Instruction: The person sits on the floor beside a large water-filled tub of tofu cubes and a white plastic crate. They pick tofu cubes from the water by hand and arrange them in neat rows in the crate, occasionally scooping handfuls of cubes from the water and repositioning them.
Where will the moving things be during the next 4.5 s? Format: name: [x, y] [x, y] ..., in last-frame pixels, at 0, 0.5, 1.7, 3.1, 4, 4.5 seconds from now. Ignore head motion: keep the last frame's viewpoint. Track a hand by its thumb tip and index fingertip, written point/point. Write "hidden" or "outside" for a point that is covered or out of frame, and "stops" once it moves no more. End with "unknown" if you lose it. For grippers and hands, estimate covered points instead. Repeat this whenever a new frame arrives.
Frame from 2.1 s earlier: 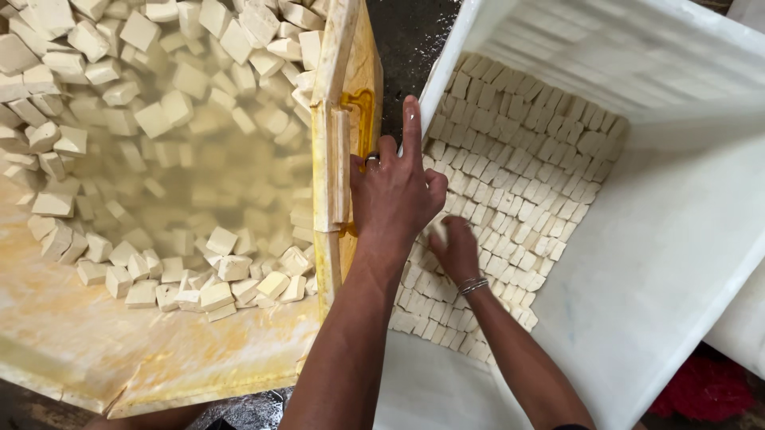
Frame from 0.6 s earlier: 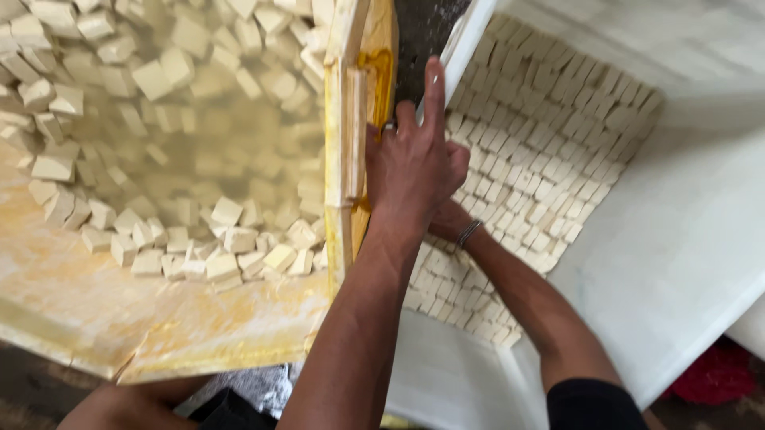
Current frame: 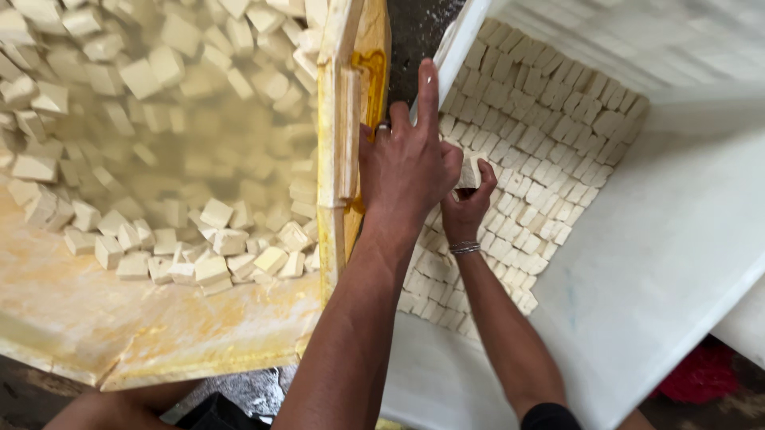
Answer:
small white tofu block: [469, 174] [451, 209] hidden hidden hidden hidden
left hand: [439, 150]/[423, 61] [442, 148]/[426, 59] [443, 148]/[425, 60] [442, 145]/[416, 58] [428, 139]/[407, 59] [430, 138]/[405, 58]
right hand: [436, 178]/[477, 158] [434, 219]/[458, 190] [400, 232]/[419, 205] [406, 154]/[416, 160] [527, 276]/[525, 277] [472, 283]/[472, 276]

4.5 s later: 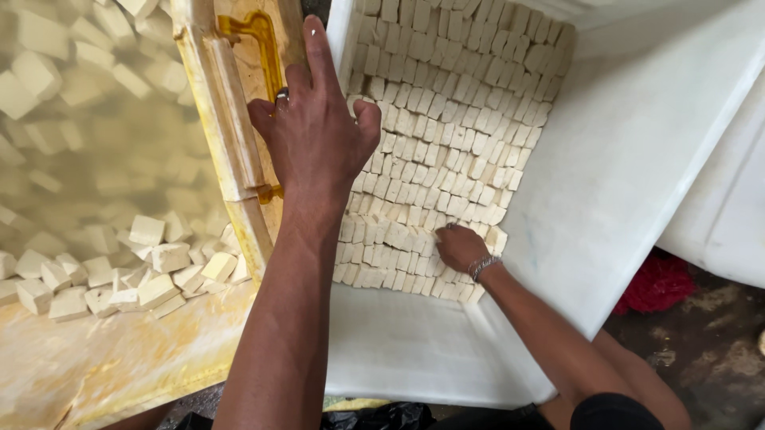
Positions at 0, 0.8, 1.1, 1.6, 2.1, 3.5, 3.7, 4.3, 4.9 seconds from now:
left hand: [354, 106]/[301, 19] [384, 234]/[393, 208] [394, 219]/[395, 204] [339, 113]/[347, 98] outside [159, 150]/[175, 162] [147, 134]/[173, 145] [168, 125]/[192, 135] [167, 121]/[208, 124]
right hand: [440, 245]/[440, 238] [398, 249]/[395, 217] [395, 238]/[397, 203] [329, 214]/[329, 205] [184, 151]/[186, 131] [294, 118]/[312, 142] [296, 114]/[313, 125] [293, 109]/[312, 115] [298, 109]/[306, 115]

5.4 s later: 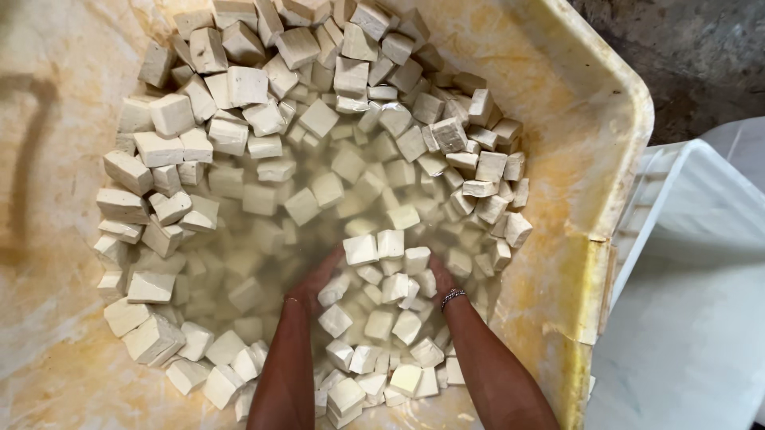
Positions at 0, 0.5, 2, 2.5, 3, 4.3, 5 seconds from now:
handful of white tofu cubes: [380, 277] [373, 264] [549, 306] [572, 276] [581, 267] stops
left hand: [336, 238]/[343, 243] [344, 239]/[362, 250] [578, 283]/[567, 282] [617, 291]/[601, 281] [310, 240]/[304, 234] [292, 236]/[267, 242] [293, 223]/[290, 227]
right hand: [422, 236]/[401, 247] [409, 229]/[387, 240] [613, 295]/[574, 277] [631, 295]/[597, 290] [510, 154]/[493, 169] [421, 242]/[420, 243] [417, 239]/[398, 241]

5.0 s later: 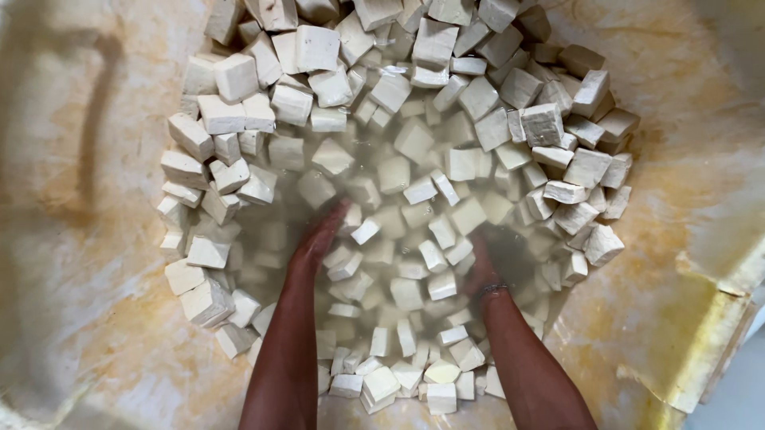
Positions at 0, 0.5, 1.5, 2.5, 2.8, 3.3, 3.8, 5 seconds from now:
handful of white tofu cubes: [404, 248] [409, 248] [413, 235] [508, 237] outside [642, 323] [730, 348] hidden
left hand: [347, 197]/[343, 198] [363, 220]/[363, 224] [363, 203]/[387, 217] [454, 157]/[480, 169] [751, 213]/[711, 208] [636, 269]/[626, 282] [723, 330]/[707, 305] [311, 192]/[289, 211]
right hand: [474, 227]/[451, 226] [465, 226]/[443, 226] [455, 201]/[432, 200] [580, 176]/[535, 158] outside [677, 306]/[638, 286] [761, 295]/[742, 288] [480, 212]/[476, 215]

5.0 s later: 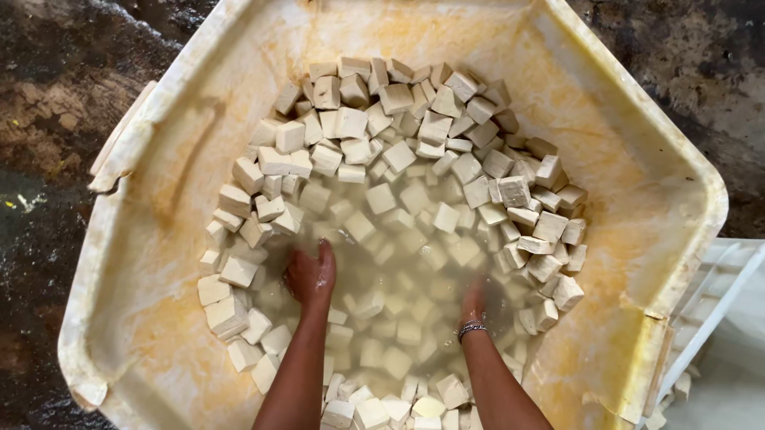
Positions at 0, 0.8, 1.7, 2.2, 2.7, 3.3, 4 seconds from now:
left hand: [323, 236]/[301, 252] [309, 234]/[319, 238] [334, 225]/[346, 231] [349, 226]/[354, 231] [354, 235]/[366, 244] [373, 246]/[379, 249] [396, 237]/[410, 240]
right hand: [469, 269]/[465, 274] [480, 265]/[461, 266] [488, 280]/[470, 279] [484, 268]/[464, 267] [478, 266]/[457, 266] [450, 287]/[423, 290] [474, 256]/[440, 250]

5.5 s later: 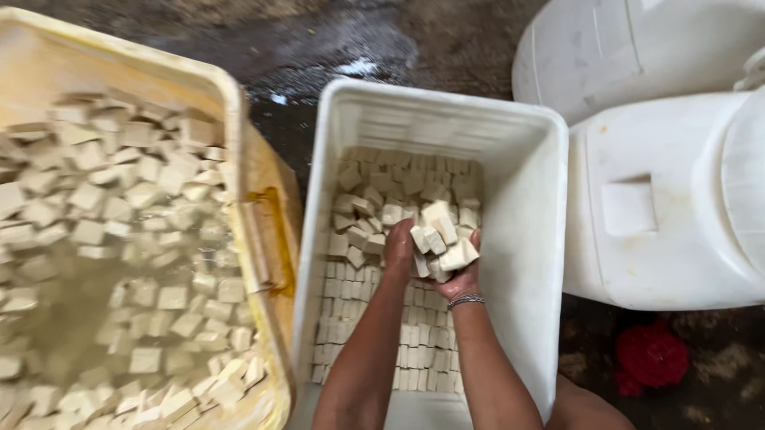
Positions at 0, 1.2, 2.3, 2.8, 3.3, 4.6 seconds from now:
handful of white tofu cubes: hidden hidden [259, 304] [255, 305] [246, 302] [340, 230]
left hand: [412, 206]/[420, 207] [141, 268]/[150, 274] [195, 273]/[220, 272] [201, 279]/[231, 286] [200, 276]/[231, 278] [348, 164]/[344, 164]
right hand: [489, 229]/[446, 218] [284, 234]/[302, 240] [293, 246]/[296, 244] [278, 251]/[278, 259] [258, 250]/[253, 261] [383, 177]/[331, 160]

